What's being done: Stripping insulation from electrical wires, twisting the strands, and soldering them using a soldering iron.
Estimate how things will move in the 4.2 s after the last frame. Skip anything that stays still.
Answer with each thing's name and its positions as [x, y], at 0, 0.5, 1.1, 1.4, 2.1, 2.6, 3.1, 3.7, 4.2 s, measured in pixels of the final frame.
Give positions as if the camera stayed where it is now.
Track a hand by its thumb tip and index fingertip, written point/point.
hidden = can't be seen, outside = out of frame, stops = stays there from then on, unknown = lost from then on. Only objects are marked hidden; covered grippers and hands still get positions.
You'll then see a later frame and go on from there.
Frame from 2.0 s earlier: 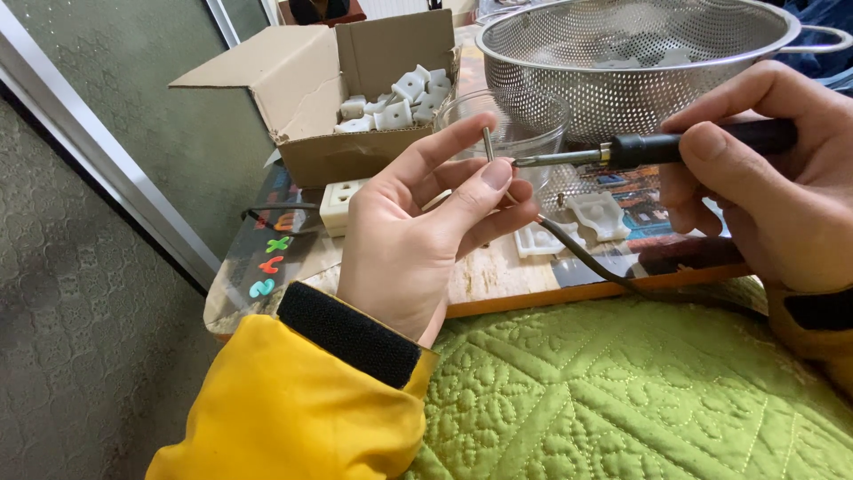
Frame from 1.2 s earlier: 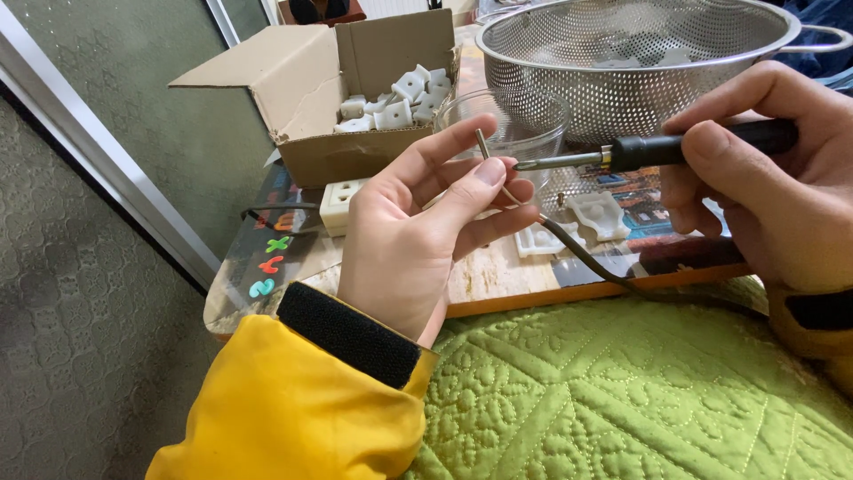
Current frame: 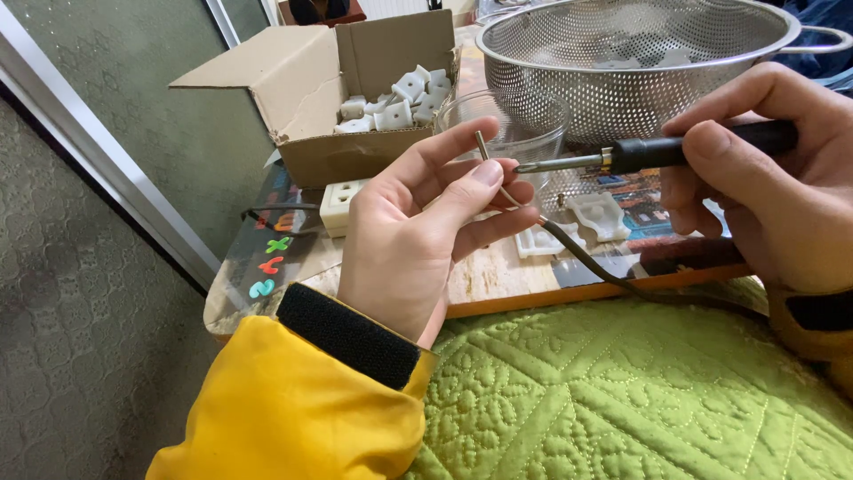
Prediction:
black-handled screwdriver: [656, 153] [656, 153] [696, 117] [721, 128] [661, 171] [602, 162] stops
dark two-wire cable with a brass pin: [576, 249] [576, 250] [576, 249] [576, 250] [579, 251] [613, 265] [630, 250] [692, 265] [676, 231]
brass plug pin: hidden hidden hidden hidden hidden hidden hidden [466, 251] [561, 127]
left hand: [498, 168]/[500, 127] [493, 167]/[499, 125] [487, 168]/[496, 126] [487, 165]/[496, 126] [490, 164]/[499, 126] [558, 199]/[552, 143] [617, 250]/[618, 188] [423, 235]/[480, 217] [563, 146]/[570, 107]
right hand: [695, 129]/[677, 130] [695, 128]/[678, 127] [730, 89]/[728, 95] [767, 86]/[761, 96] [666, 166]/[670, 159] [720, 120]/[715, 114] [605, 274]/[620, 289] [644, 175]/[661, 187] [596, 126]/[620, 129]

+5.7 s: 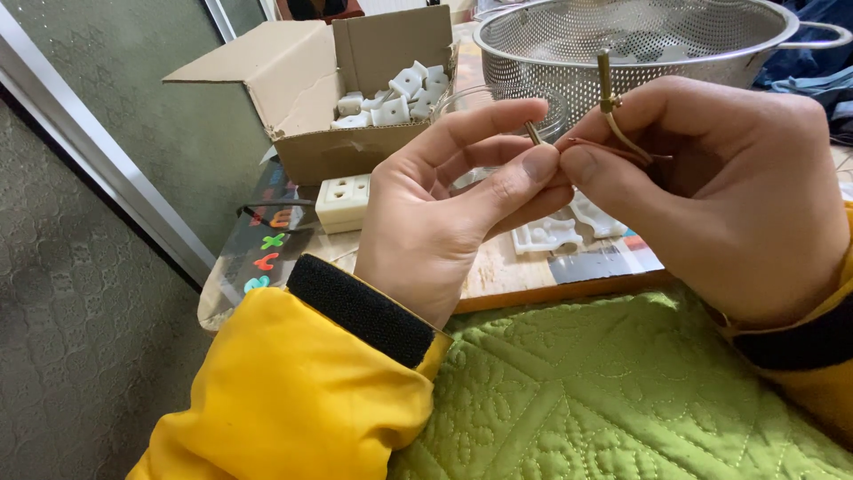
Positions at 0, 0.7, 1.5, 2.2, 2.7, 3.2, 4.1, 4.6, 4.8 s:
dark two-wire cable with a brass pin: [660, 160] [662, 165] [668, 216] [687, 219] [675, 228] [671, 238] [659, 224] stops
brass plug pin: [536, 137] [534, 137] [528, 137] [515, 107] [539, 115] [537, 115] [525, 109] stops
left hand: [543, 165]/[540, 113] [541, 158]/[541, 116] [548, 164]/[534, 115] [514, 114]/[499, 99] [527, 124]/[518, 106] [540, 126]/[528, 97] [550, 122]/[553, 121] [554, 120]/[574, 118] [553, 117]/[576, 124]
right hand: [568, 155]/[586, 161] [560, 163]/[585, 167] [596, 122]/[599, 124] [625, 110]/[621, 99] [612, 124]/[619, 121] [599, 134]/[608, 123] [596, 136]/[576, 117] [595, 151]/[621, 133] [597, 144]/[626, 131]

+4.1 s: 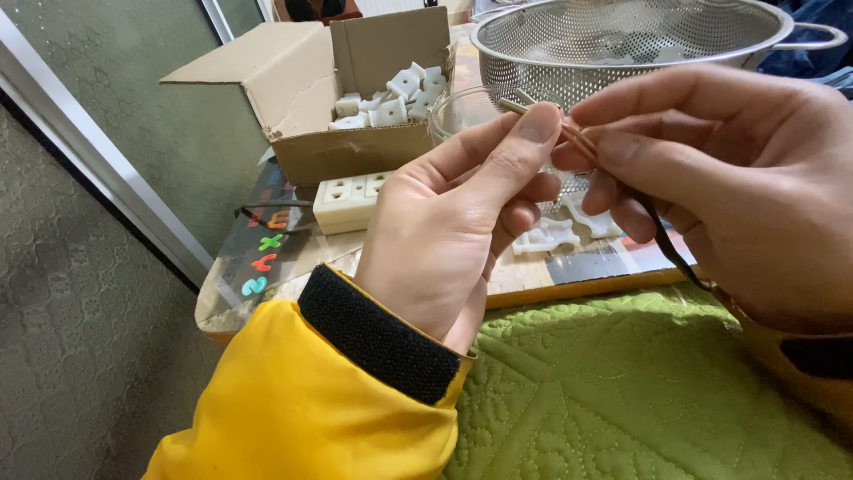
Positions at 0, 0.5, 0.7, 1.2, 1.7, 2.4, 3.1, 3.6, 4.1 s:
black-handled screwdriver: [593, 158] [593, 158] [593, 158] [593, 158] [668, 166] [669, 95] [669, 107] stops
dark two-wire cable with a brass pin: [656, 224] [654, 227] [654, 227] [590, 237] [582, 242] [582, 246] stops
brass plug pin: [522, 109] [526, 106] [524, 108] [476, 129] [477, 141] [487, 146] stops
left hand: [547, 123]/[550, 122] [552, 120]/[571, 118] [551, 118]/[573, 124] [497, 142]/[517, 141] [496, 152]/[514, 156] [504, 164]/[518, 164] stops
right hand: [593, 137]/[573, 117] [593, 151]/[618, 134] [594, 144]/[623, 131] [709, 98]/[719, 90] [704, 161]/[709, 156] [768, 20]/[736, 51] [768, 28]/[730, 60] [766, 33]/[733, 59] [771, 33]/[736, 56]

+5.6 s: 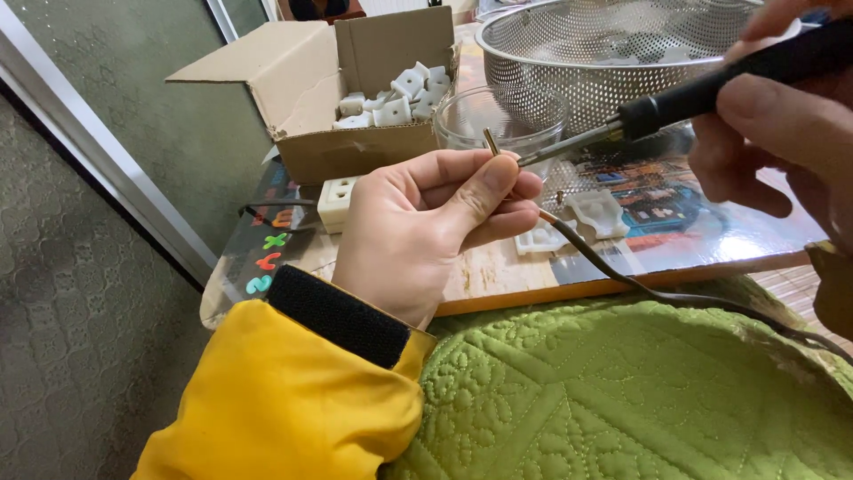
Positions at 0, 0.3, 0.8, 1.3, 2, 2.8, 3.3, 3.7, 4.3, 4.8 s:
black-handled screwdriver: [686, 101] [682, 107] [685, 103] [680, 117] [664, 128] [667, 135] [661, 137] [652, 142] [654, 136] [657, 137]
right hand: [740, 90]/[740, 36] outside/[737, 63] [757, 57]/[722, 43] [727, 76]/[715, 83] [709, 117]/[716, 81] [700, 88]/[710, 139] [701, 94]/[680, 127] [695, 82]/[683, 146] [696, 118]/[694, 111] [701, 105]/[686, 115]

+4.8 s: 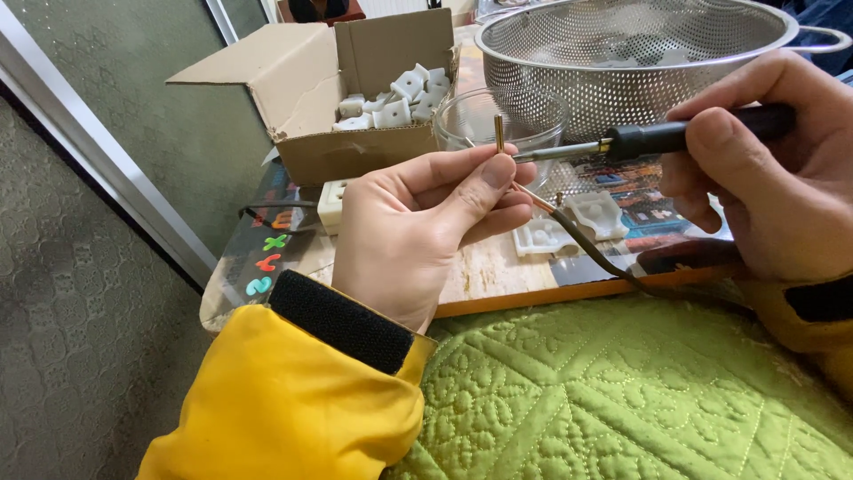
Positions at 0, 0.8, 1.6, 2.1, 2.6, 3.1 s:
black-handled screwdriver: [656, 139] [654, 151] [655, 150] [649, 138] [698, 118] [651, 158]
brass plug pin: [500, 135] [497, 142] [497, 142] [491, 128] stops
left hand: [507, 168]/[515, 159] [509, 172]/[511, 167] [509, 175]/[509, 169] [502, 160]/[510, 149] stops
right hand: [699, 107]/[685, 116] [682, 126]/[676, 141] [690, 111]/[690, 149] [684, 105]/[663, 132] [737, 82]/[740, 101] [674, 158]/[671, 141]

